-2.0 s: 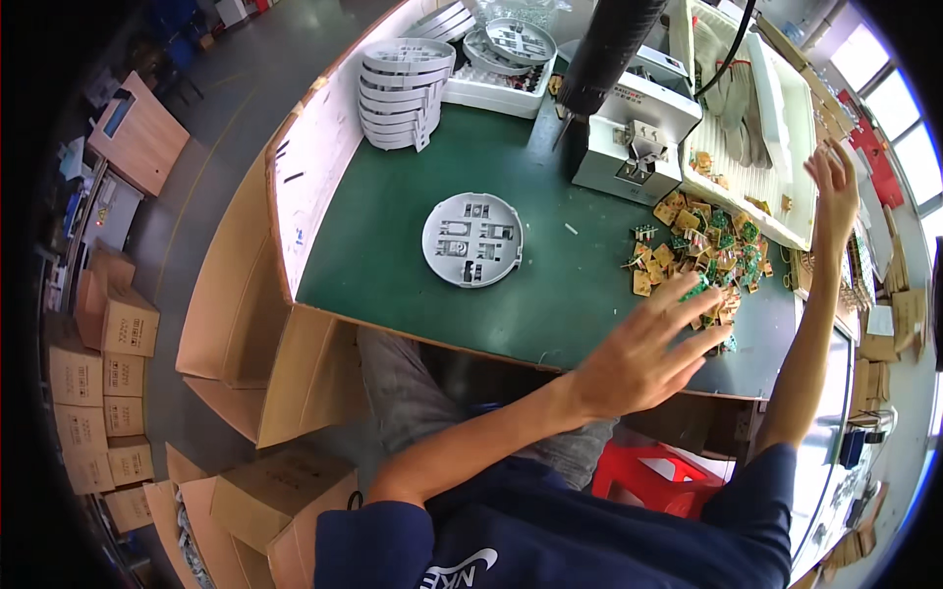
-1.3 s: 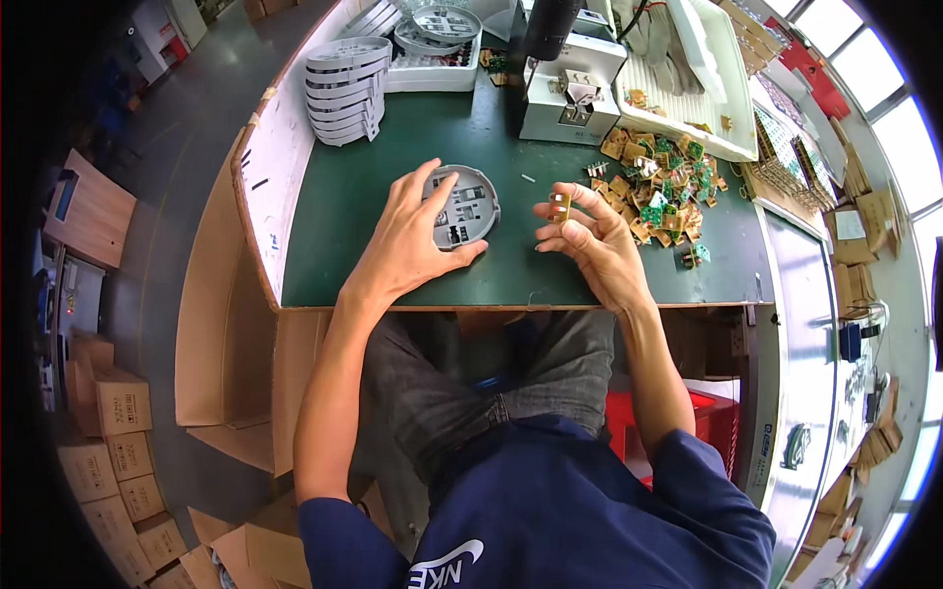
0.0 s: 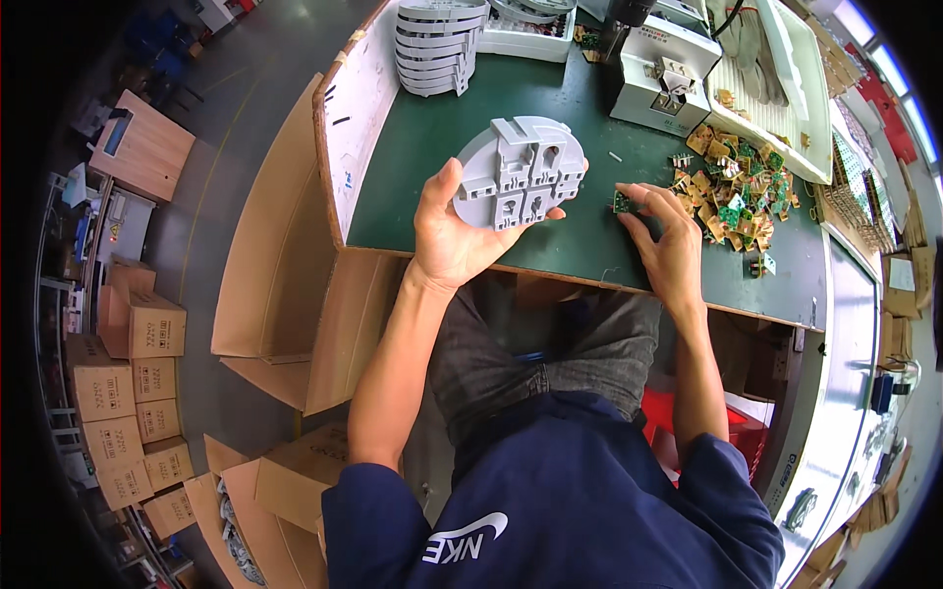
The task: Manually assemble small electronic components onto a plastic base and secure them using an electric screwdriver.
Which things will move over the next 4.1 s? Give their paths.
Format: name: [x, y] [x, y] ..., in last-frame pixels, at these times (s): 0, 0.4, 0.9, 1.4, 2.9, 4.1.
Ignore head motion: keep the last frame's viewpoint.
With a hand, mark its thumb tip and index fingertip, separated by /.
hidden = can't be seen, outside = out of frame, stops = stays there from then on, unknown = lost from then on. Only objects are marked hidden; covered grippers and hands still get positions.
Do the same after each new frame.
round gray plastic base: [519, 174] [527, 185] [282, 325] hidden hidden hidden
round gray plastic base: [442, 9] [442, 9] [442, 9] [442, 9] [473, 106] [574, 194]
left hand: [441, 147]/[543, 132] [454, 166]/[550, 144] [238, 386]/[271, 286] [270, 553]/[264, 523] [390, 75]/[491, 65] [595, 210]/[593, 182]
right hand: [625, 217]/[625, 186] [629, 218]/[630, 187] [642, 216]/[644, 189] [639, 212]/[638, 186] [631, 222]/[638, 191] [631, 206]/[621, 175]

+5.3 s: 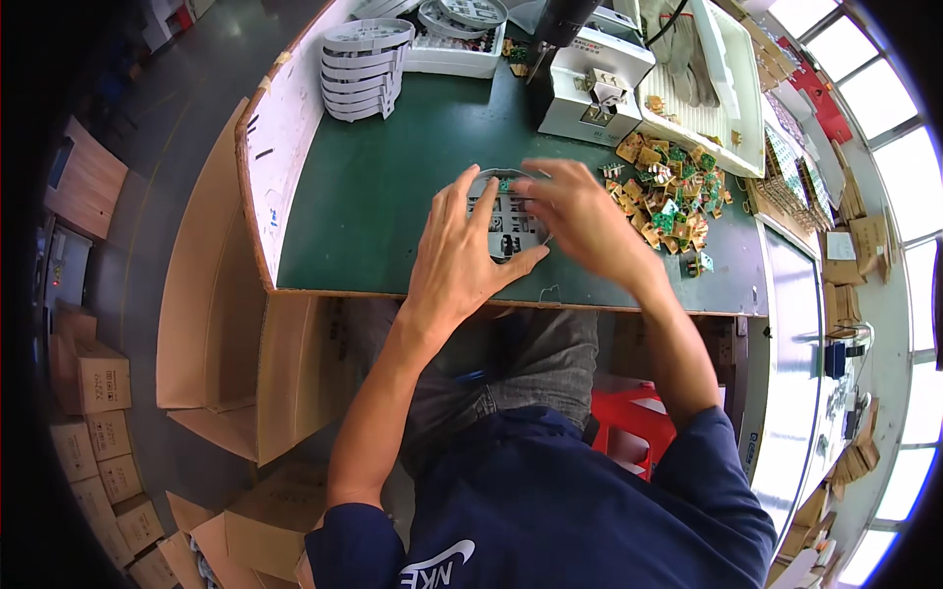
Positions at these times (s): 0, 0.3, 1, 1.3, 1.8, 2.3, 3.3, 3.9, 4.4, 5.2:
round gray plastic base: [507, 215] [514, 216] [520, 221] [520, 219] [525, 219] [524, 217] [529, 218] [784, 348] [792, 386] [792, 386]
round gray plastic base: [365, 37] [365, 37] [365, 37] [365, 37] [365, 37] [365, 37] outside [389, 61] [390, 150] [247, 579]
black electric screwdriver: [564, 19] [589, 20] [647, 43] [614, 81] [587, 89] [573, 86] [592, 39] stops
left hand: [537, 250]/[493, 180] [535, 254]/[493, 182] [541, 264]/[497, 188] [540, 262]/[499, 185] [546, 263]/[503, 185] [547, 261]/[502, 185] [405, 4]/outside unknown
right hand: [540, 194]/[534, 157] outside outside/[644, 4] [592, 31]/[594, 5] [550, 46]/[552, 21] [518, 68]/[521, 55] [516, 246]/[520, 202] [801, 351]/[806, 353] [633, 215]/[631, 183] [612, 206]/[603, 196]

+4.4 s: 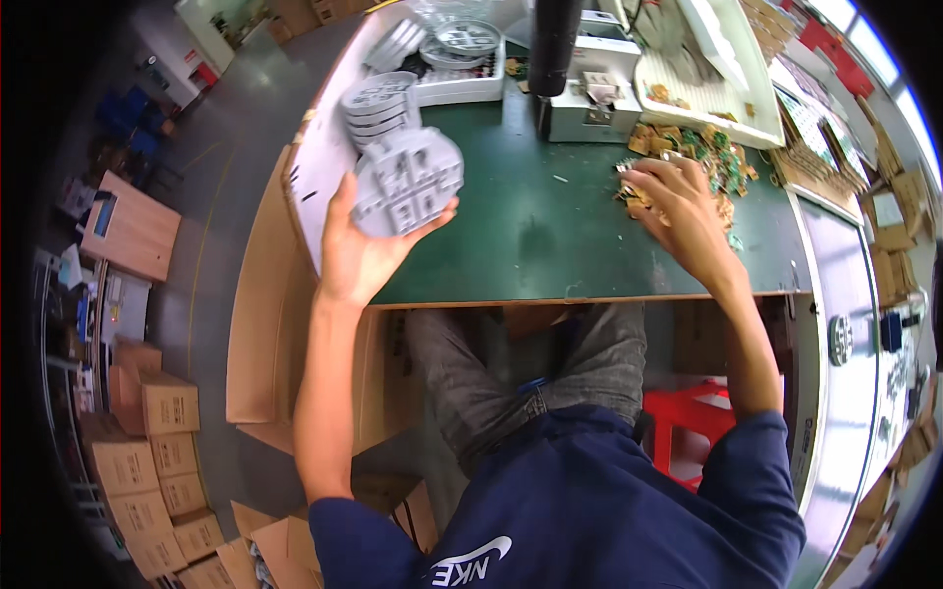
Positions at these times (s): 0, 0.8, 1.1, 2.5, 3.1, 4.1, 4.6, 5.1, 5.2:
round gray plastic base: [407, 183] [304, 583] hidden hidden hidden hidden hidden hidden hidden
round gray plastic base: [379, 91] [379, 91] [379, 91] [436, 192] [531, 226] stops
small green and tan circuit board: [631, 183] [616, 198] [599, 214] [585, 216] [598, 207] [576, 221] [537, 192] stops
left hand: [347, 170]/[425, 154] outside/[269, 584] [210, 495]/[201, 473] [380, 176]/[446, 155] [569, 232]/[554, 191] [563, 252]/[547, 199] [564, 256]/[507, 186] [565, 253]/[517, 193] [565, 253]/[518, 196]
right hand: [647, 205]/[637, 174] [626, 200]/[615, 191] [610, 204]/[593, 203] [593, 226]/[583, 194] [596, 228]/[585, 193] [585, 232]/[561, 210] [543, 201]/[539, 175] [544, 206]/[540, 181] [551, 209]/[545, 184]

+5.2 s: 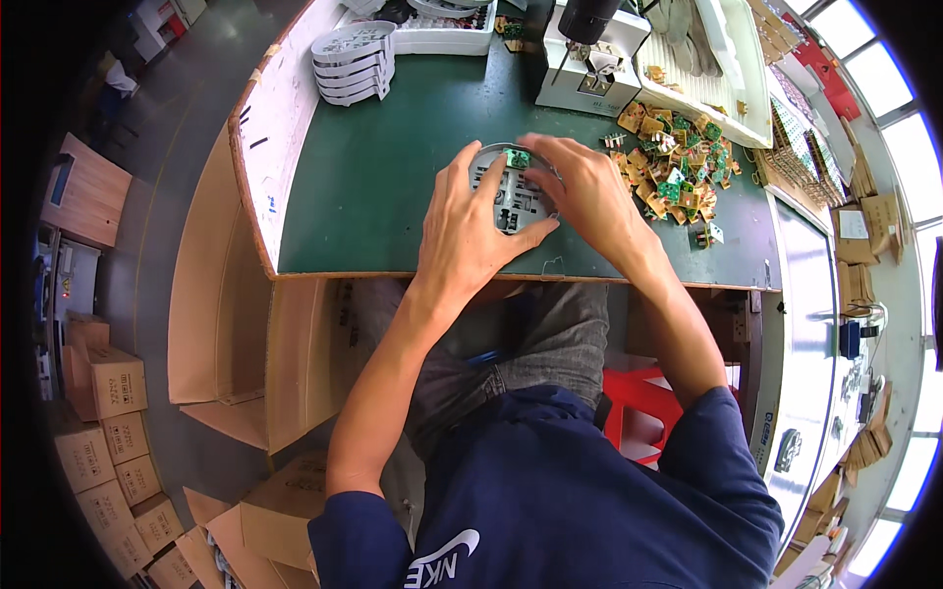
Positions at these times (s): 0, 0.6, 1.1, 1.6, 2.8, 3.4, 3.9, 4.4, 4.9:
round gray plastic base: [513, 188] [510, 189] [515, 190] hidden hidden [523, 186] [510, 188] [613, 168] [796, 298]
round gray plastic base: [354, 41] [354, 41] [354, 41] [354, 41] [354, 41] [354, 41] [351, 48] [347, 18] [399, 69]
black electric screwdriver: [588, 19] [588, 19] [588, 19] [645, 16] [563, 55] [573, 16] outside outside outside
right hand: [532, 175]/[528, 148] [545, 184]/[526, 157] outside outside [522, 11]/[532, 27] [518, 14]/outside [545, 60]/[559, 23] [643, 195]/[646, 169] [816, 301]/[824, 306]

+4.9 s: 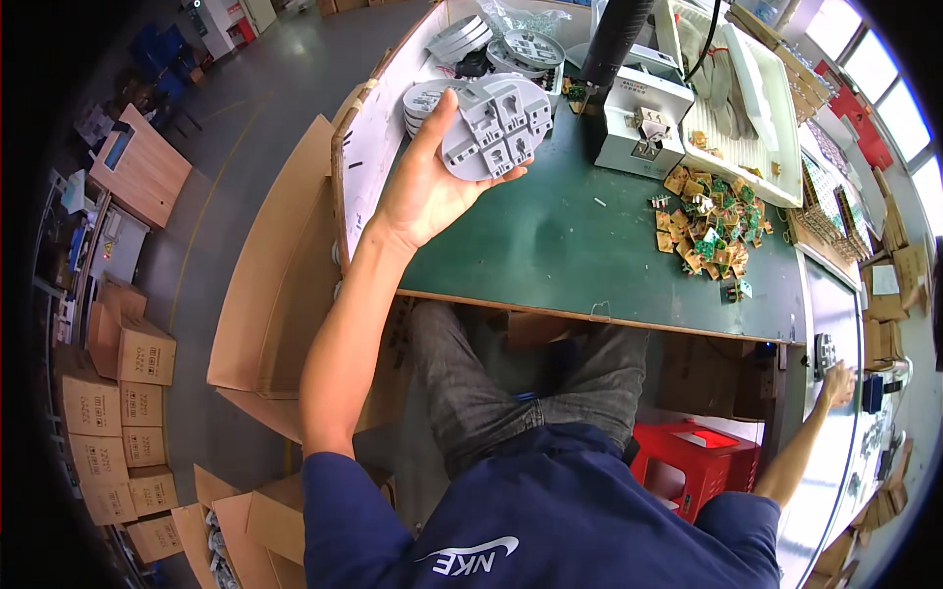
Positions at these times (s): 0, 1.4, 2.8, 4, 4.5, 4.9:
round gray plastic base: [824, 355] [814, 470] stops
round gray plastic base: [432, 100] [432, 100] [475, 181] [569, 231] stops
small green and tan circuit board: hidden hidden [622, 221] [610, 219] [624, 260] [731, 316]
left hand: [441, 88]/[507, 95] [175, 413]/[167, 391] [425, 147]/[495, 146] [603, 232]/[591, 218] [615, 257]/[617, 252] [640, 280]/[647, 267]
right hand: [842, 357]/[850, 362] [663, 222]/[662, 196] [620, 215]/[619, 196] [620, 244]/[620, 213] [642, 294]/[643, 257] [732, 335]/[727, 299]

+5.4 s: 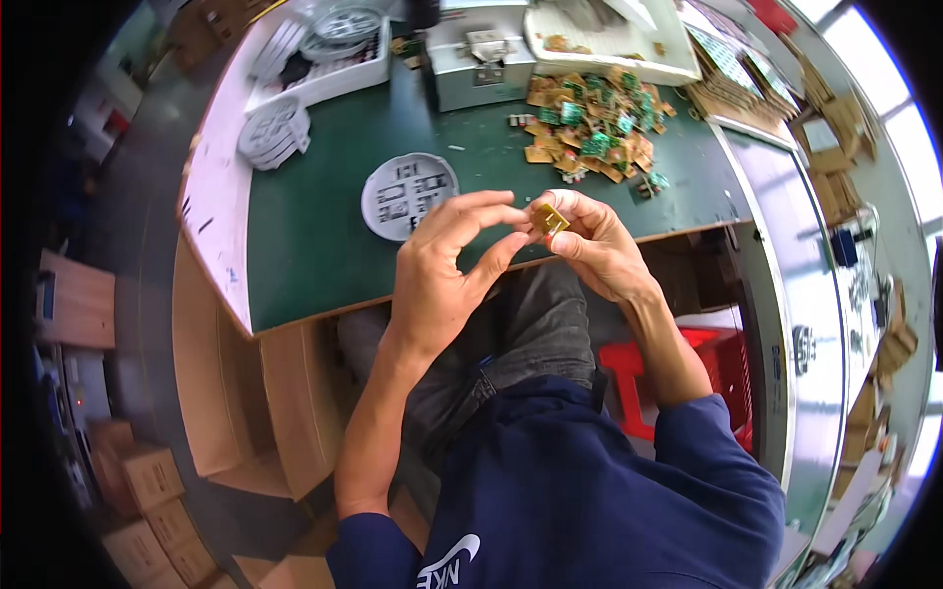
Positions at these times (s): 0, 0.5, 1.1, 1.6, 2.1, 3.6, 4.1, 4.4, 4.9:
round gray plastic base: [410, 196] [422, 194] [417, 198] [421, 198] [421, 199] [426, 197] [425, 199] [425, 199] [645, 134]
round gray plastic base: [271, 128] [271, 128] [271, 128] [271, 128] [271, 128] [271, 128] [271, 128] [286, 118] [239, 123]
small green and tan circuit board: [550, 219] [415, 160] [409, 173] [413, 169] [413, 169] [413, 169] [413, 169] [413, 169] hidden
black electric screwdriver: [423, 13] [423, 13] [423, 13] outside outside [380, 71] [419, 4] outside outside
left hand: [522, 248]/[514, 213] [453, 224]/[388, 165] [456, 224]/[401, 174] [455, 227]/[398, 177] [454, 229]/[400, 177] [463, 225]/[404, 174] [360, 133]/[304, 105] [313, 125]/[275, 111] [260, 131]/[237, 100]
right hand: [552, 238]/[530, 204] [433, 167]/[418, 145] [440, 174]/[421, 152] outside outside [342, 64]/[368, 67] [370, 24]/outside [433, 134]/[449, 89] [664, 153]/[670, 142]

